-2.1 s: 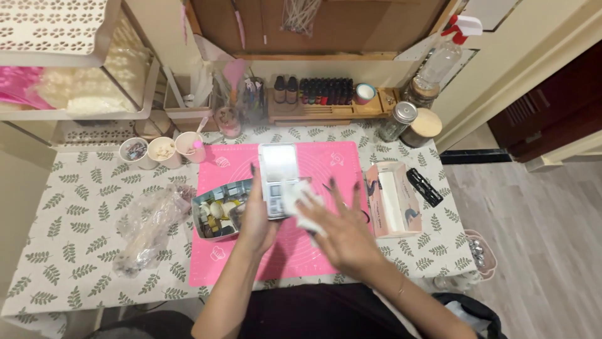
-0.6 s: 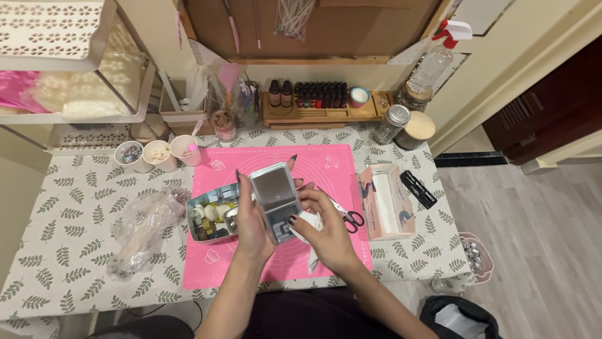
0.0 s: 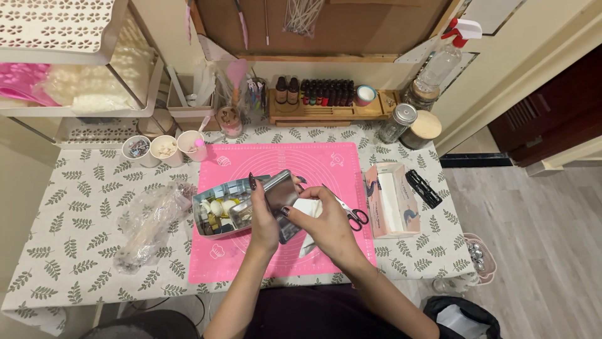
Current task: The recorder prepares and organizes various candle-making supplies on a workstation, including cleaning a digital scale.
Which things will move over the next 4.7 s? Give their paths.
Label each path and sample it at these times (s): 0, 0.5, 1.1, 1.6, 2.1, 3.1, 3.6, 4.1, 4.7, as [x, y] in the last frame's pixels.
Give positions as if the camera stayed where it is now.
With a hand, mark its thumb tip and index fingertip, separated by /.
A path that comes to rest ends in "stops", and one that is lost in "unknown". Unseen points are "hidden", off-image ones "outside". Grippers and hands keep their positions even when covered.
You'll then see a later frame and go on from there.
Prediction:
silver digital pocket scale: [282, 202] [284, 193] [272, 185] [299, 219] [288, 200] [283, 207] [276, 206] [279, 213] [275, 217]
white tissue: [307, 215] [304, 209] [273, 234] [270, 175] [256, 221] [302, 168] [261, 203] [262, 168] [257, 177]
left hand: [255, 183]/[292, 181] [262, 178]/[295, 176] [228, 169]/[267, 158] [252, 165]/[300, 157] [236, 161]/[294, 148] [228, 169]/[287, 155] [223, 165]/[288, 151] [221, 168]/[288, 160] [222, 171]/[287, 160]
right hand: [290, 213]/[300, 201] [289, 207]/[303, 194] [254, 246]/[254, 230] [277, 190]/[274, 177] [278, 249]/[253, 227] [306, 184]/[300, 161] [283, 221]/[270, 211] [279, 198]/[268, 190] [272, 201]/[261, 195]

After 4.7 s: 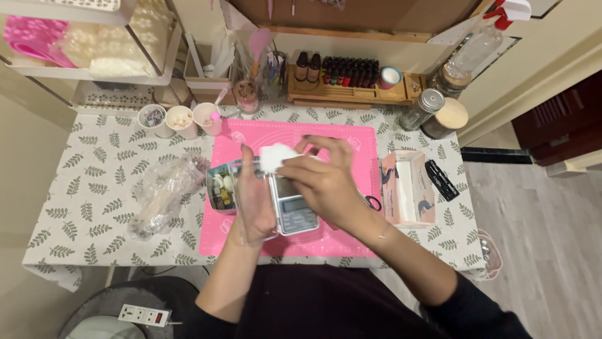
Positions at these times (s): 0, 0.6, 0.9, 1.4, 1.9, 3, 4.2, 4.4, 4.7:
silver digital pocket scale: [293, 200] [286, 193] [297, 190] [311, 178] [281, 178] [277, 178] [290, 181] [303, 186] [315, 206]
white tissue: [277, 157] [317, 178] [302, 210] [337, 225] [332, 179] [287, 187] [338, 235] [336, 238] [344, 246]
left hand: [241, 148]/[310, 142] [225, 150]/[296, 138] [228, 146]/[302, 135] [235, 150]/[295, 125] [246, 151]/[287, 120] [244, 147]/[294, 118] [253, 146]/[301, 118] [283, 140]/[331, 137] [302, 175]/[314, 187]
right hand: [291, 183]/[281, 176] [334, 195]/[323, 185] [320, 228]/[313, 219] [336, 200]/[321, 199] [338, 189]/[334, 165] [298, 199]/[296, 186] [336, 195]/[332, 203] [334, 201]/[324, 209] [337, 215]/[327, 216]

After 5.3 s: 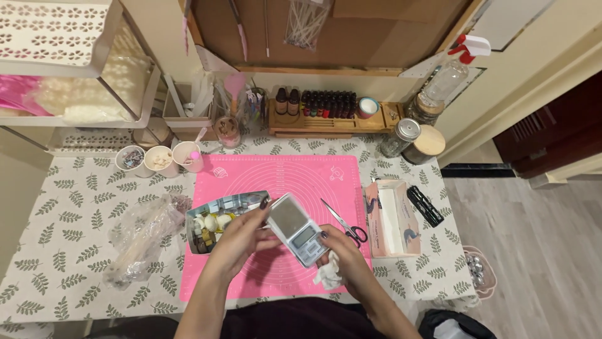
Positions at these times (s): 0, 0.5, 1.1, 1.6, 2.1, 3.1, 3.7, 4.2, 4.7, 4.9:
silver digital pocket scale: [298, 230] [297, 222] [327, 211] [298, 147] [285, 145] stops
white tissue: [328, 272] [325, 270] [352, 250] [372, 267] [399, 265] [300, 291] [304, 284] [319, 226] [314, 207] [327, 224]
small clear plastic box: hidden hidden hidden hidden hidden [245, 224] [240, 220] [302, 189] [263, 155] [253, 143]
left hand: [262, 207]/[276, 210] [273, 210]/[279, 210] [294, 195]/[299, 199] [280, 147]/[282, 153] [270, 152]/[266, 152] [239, 228]/[232, 214] [240, 227]/[232, 212] [289, 191]/[285, 178] [259, 167]/[261, 167] [248, 145]/[253, 151]
right hand: [322, 237]/[311, 238] [320, 235]/[310, 233] [357, 215]/[343, 216] [373, 233]/[358, 235] [401, 234]/[386, 237] [290, 265]/[291, 259] [297, 259]/[296, 256] [315, 200]/[303, 193] [312, 181]/[300, 180] [322, 197]/[310, 201]

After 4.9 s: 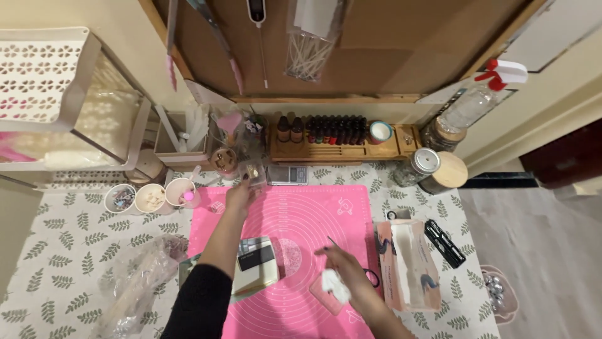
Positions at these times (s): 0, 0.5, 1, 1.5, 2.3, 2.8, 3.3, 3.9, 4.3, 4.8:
white tissue: [335, 285] [342, 312] [333, 298] [316, 302] [330, 255] [364, 153] [365, 177] [379, 297] [401, 305] [419, 300]
small clear plastic box: [253, 174] [254, 168] [254, 166] [256, 164] [255, 165] [252, 164] [255, 163] [362, 158] [378, 139] [373, 137]
stack of colorful cupcake molds: [379, 132] [379, 132] [379, 132] [379, 132] [379, 132] [377, 132] [378, 157] [386, 264] [406, 279] [426, 270]
left hand: [247, 179]/[253, 182] [251, 170]/[246, 166] [253, 173]/[245, 171] [253, 174]/[247, 170] [254, 172]/[249, 171] [245, 163]/[247, 165] [251, 157]/[250, 156] [357, 164]/[351, 161] [375, 150]/[372, 153] [368, 138]/[369, 142]
right hand: [329, 254]/[315, 254] [341, 288]/[332, 289] [330, 270]/[321, 270] [311, 273]/[305, 274] [331, 229]/[324, 225] [380, 139]/[384, 143] [379, 163]/[380, 156] [389, 270]/[385, 256] [409, 285]/[408, 269] [429, 279]/[424, 265]

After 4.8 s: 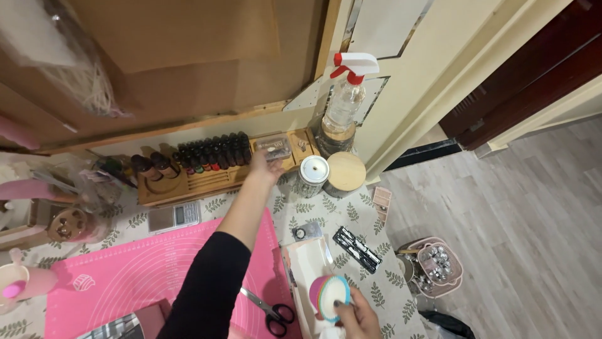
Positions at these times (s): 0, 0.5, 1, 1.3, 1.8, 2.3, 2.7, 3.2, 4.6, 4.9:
silver digital pocket scale: [175, 217] [175, 217] [175, 217] [175, 217] [175, 217] [164, 221] [178, 219] [267, 147] stops
white tissue: [329, 332] [267, 171] [235, 197] [147, 243] [130, 242] hidden hidden hidden [259, 246] [232, 297]
stack of colorful cupcake molds: [330, 297] [270, 144] [222, 169] [129, 223] [123, 208] stops
left hand: [265, 150]/[271, 153] [236, 258]/[242, 245] [165, 298]/[176, 282] [118, 325]/[129, 305] outside outside outside/[75, 329] [148, 326]/[142, 307] outside/[155, 320] outside/[175, 325]
right hand: [337, 304]/[334, 286] [280, 148]/[289, 145] [233, 169]/[244, 164] [138, 224]/[152, 226] [131, 212]/[143, 212] [171, 240]/[184, 204] [195, 237]/[211, 216] [284, 159]/[279, 129] [252, 217]/[250, 211] [214, 337]/[201, 330]

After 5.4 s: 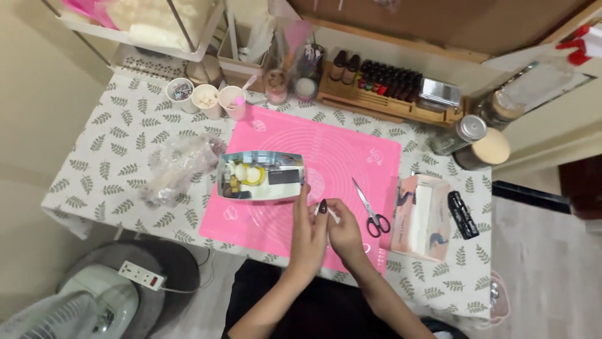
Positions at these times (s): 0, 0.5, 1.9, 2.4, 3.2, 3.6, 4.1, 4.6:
white tissue: [329, 217] hidden [280, 182] [322, 184] [354, 196] [357, 196] [357, 116] [356, 87]
metal star-shaped cutters: hidden [262, 167] [291, 151] [323, 153] [342, 163] [347, 166] [319, 145] [280, 163]
left hand: [325, 210]/[305, 184] [169, 164]/[159, 145] [283, 145]/[298, 151] [319, 154]/[325, 153] [341, 164]/[342, 157] [344, 165]/[347, 160] [313, 144]/[319, 144] [275, 163]/[277, 153]
right hand: [326, 214]/[322, 206] [255, 169]/[264, 177] [288, 165]/[290, 159] [328, 166]/[329, 156] [354, 170]/[350, 164] [359, 172]/[352, 169] [360, 98]/[361, 92] [359, 70]/[355, 59]

